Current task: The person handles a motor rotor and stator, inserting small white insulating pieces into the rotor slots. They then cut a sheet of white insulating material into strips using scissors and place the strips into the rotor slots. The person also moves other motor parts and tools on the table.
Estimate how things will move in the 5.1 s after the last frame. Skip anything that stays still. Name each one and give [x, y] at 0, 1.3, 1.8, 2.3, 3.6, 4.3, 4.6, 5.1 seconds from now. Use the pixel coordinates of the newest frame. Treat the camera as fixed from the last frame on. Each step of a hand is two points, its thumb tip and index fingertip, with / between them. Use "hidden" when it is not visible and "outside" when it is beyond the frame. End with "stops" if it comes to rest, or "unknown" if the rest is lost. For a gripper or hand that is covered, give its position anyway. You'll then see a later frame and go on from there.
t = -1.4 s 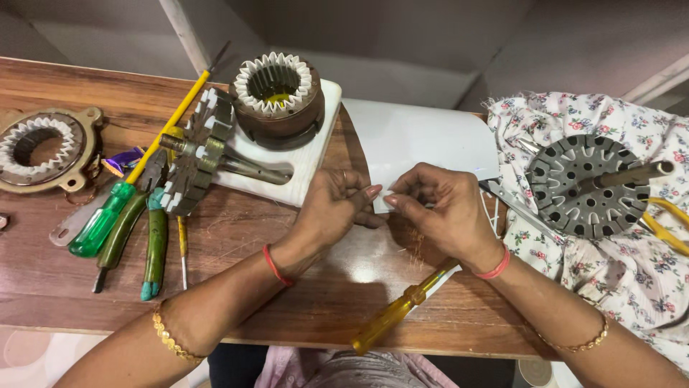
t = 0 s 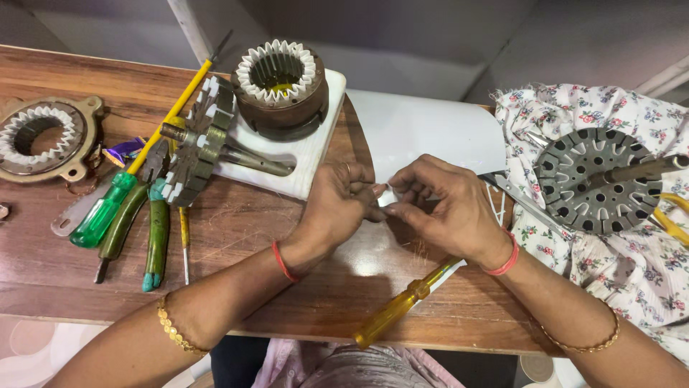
white insulating sheet: [428, 138] [427, 138] [430, 132] [431, 141] [428, 149] [422, 148] [425, 153] [432, 149]
small white insulating piece: [388, 197] [386, 198] [386, 193] [388, 178] [388, 196] [389, 199] stops
red and black scissors: [515, 194] [515, 194] [515, 194] [511, 189] [577, 204] [465, 212] [466, 209] [500, 230]
left hand: [385, 185]/[389, 186] [386, 188]/[388, 179] [387, 187]/[386, 179] [384, 178]/[386, 162] [384, 193]/[384, 178] stops
right hand: [392, 208]/[395, 190] [401, 213]/[397, 207] [397, 208]/[398, 207] [521, 162]/[520, 137] [585, 222]/[562, 190] [495, 182]/[487, 162] [454, 242]/[476, 227] [509, 279]/[517, 241]

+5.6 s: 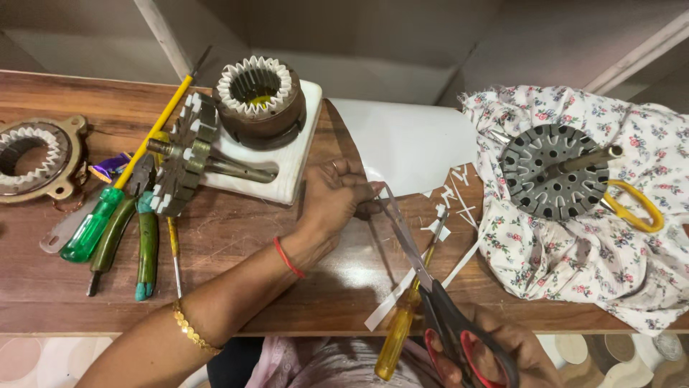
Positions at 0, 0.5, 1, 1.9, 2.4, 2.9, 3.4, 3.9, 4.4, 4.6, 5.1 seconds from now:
red and black scissors: [433, 293] [424, 271] [414, 257] [411, 252] [409, 253] [409, 254] [411, 256] stops
left hand: [379, 184]/[374, 174] [383, 190]/[379, 181] [381, 191]/[376, 185] [380, 189]/[376, 188] stops
right hand: [493, 358]/[443, 316] [449, 309]/[417, 303] [432, 291]/[409, 291] [428, 284]/[402, 291] [429, 284]/[403, 291] [427, 286]/[405, 289] [425, 287]/[404, 290] [428, 288]/[407, 290] [429, 289]/[411, 290] [429, 290]/[411, 289] [424, 293]/[412, 288]

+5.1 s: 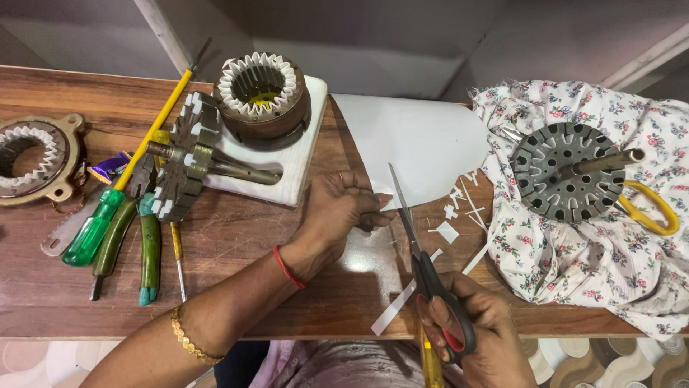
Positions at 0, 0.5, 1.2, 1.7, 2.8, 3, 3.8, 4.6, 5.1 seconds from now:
white insulating sheet: [413, 148] [413, 148] [414, 145] [413, 144] [414, 142] [401, 142] [406, 138] [402, 137] [412, 111]
small white insulating piece: [393, 202] [393, 202] hidden hidden hidden hidden hidden hidden [352, 194]
red and black scissors: [422, 264] [422, 262] [426, 259] [419, 257] [422, 246] [422, 245] [422, 245] [422, 245] [410, 181]
left hand: [383, 197]/[379, 191] [382, 198]/[381, 189] [365, 166]/[363, 167] [376, 175]/[373, 159] [372, 180]/[332, 116] [367, 185]/[349, 122] [360, 189]/[328, 126] [368, 169]/[371, 149] [367, 105]/[368, 107]
right hand: [433, 301]/[420, 294] [431, 298]/[419, 293] [440, 295]/[430, 296] [432, 290]/[419, 289] [472, 284]/[449, 273] [429, 182]/[428, 121] [356, 185]/[347, 123] [384, 207]/[400, 174] [391, 163]/[402, 160]

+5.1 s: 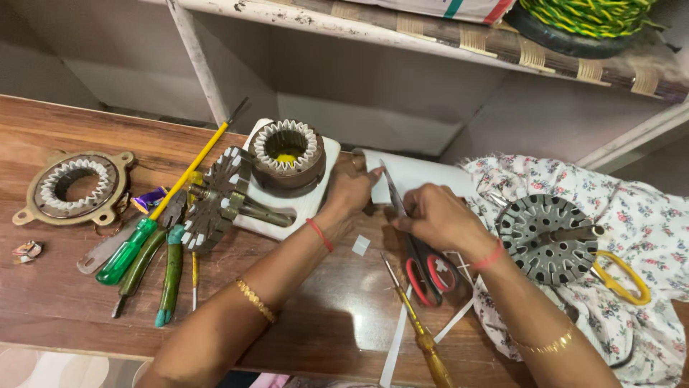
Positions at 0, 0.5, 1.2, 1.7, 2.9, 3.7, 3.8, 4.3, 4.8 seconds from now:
white insulating sheet: [418, 178] [410, 176] [410, 176] [408, 173] [407, 179] [412, 185] [412, 184] [413, 185] [413, 195]
red and black scissors: [412, 242] [405, 243] [407, 232] [402, 230] [396, 233] [400, 225] [397, 223] [400, 229] [399, 240]
left hand: [379, 169]/[380, 170] [379, 170]/[379, 172] [378, 169]/[378, 172] [376, 169]/[375, 167] [372, 169]/[372, 176] [377, 180]/[379, 190] [376, 178]/[378, 189] [371, 172]/[372, 188] [368, 174]/[365, 189]
right hand: [397, 223]/[407, 221] [377, 214]/[399, 219] [413, 261]/[423, 243] [408, 263]/[418, 236] [408, 270]/[400, 237] [411, 237]/[403, 248] [411, 236]/[401, 248] [411, 249]/[411, 258] [410, 257]/[404, 269]

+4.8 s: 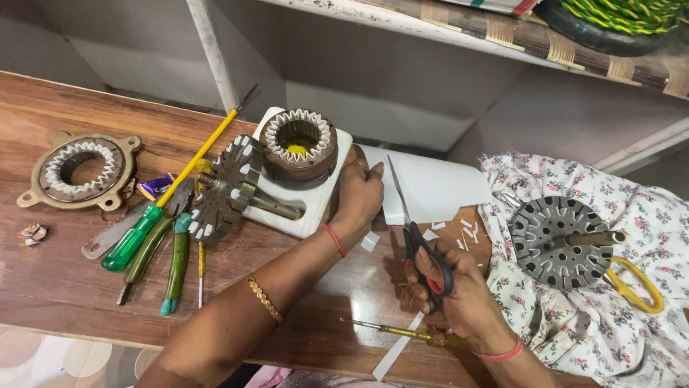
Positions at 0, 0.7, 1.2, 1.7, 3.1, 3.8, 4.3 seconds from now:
white insulating sheet: [426, 188] [427, 187] [434, 192] [435, 198] [446, 205] [439, 203] [439, 203]
red and black scissors: [413, 235] [409, 226] [414, 230] [412, 236] [414, 233] [406, 235] [409, 251]
left hand: [380, 164]/[376, 179] [380, 164]/[378, 179] [380, 156]/[378, 170] [379, 159]/[376, 171] [384, 160]/[381, 173] [377, 170]/[371, 166] [375, 168]/[363, 154]
right hand: [423, 252]/[415, 264] [413, 243]/[410, 254] [418, 251]/[415, 259] [413, 254]/[409, 264] [414, 250]/[411, 261] [431, 261]/[420, 256] [388, 193]/[386, 157]

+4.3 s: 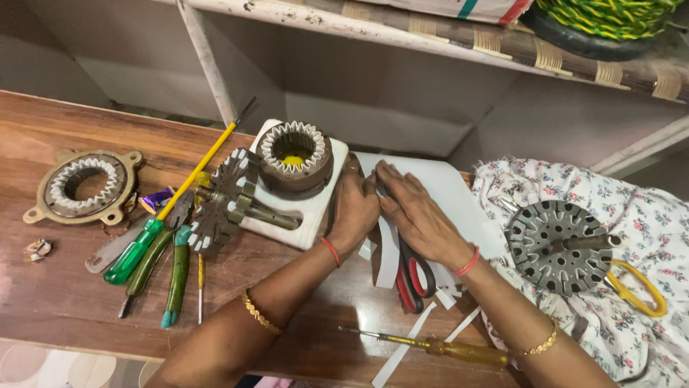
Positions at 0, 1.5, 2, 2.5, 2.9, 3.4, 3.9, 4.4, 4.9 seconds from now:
red and black scissors: [407, 259] [404, 249] [412, 244] [408, 244] [408, 239] stops
brown cylindrical stator with white liners: [295, 155] [295, 155] [295, 155] [295, 155] [300, 158] [296, 148] [56, 49] hidden hidden
left hand: [371, 177]/[360, 164] [378, 179]/[370, 171] [388, 181]/[377, 172] [387, 210]/[373, 193] [306, 220]/[318, 103] [304, 192]/[308, 113] [162, 107]/[109, 29] [136, 123]/[99, 79] [129, 124]/[98, 90]
right hand: [384, 202]/[381, 167] [393, 238]/[397, 229] [400, 240]/[403, 234] [392, 234]/[390, 230] [390, 229]/[393, 232] [388, 231]/[402, 234] [388, 228]/[393, 233] stops

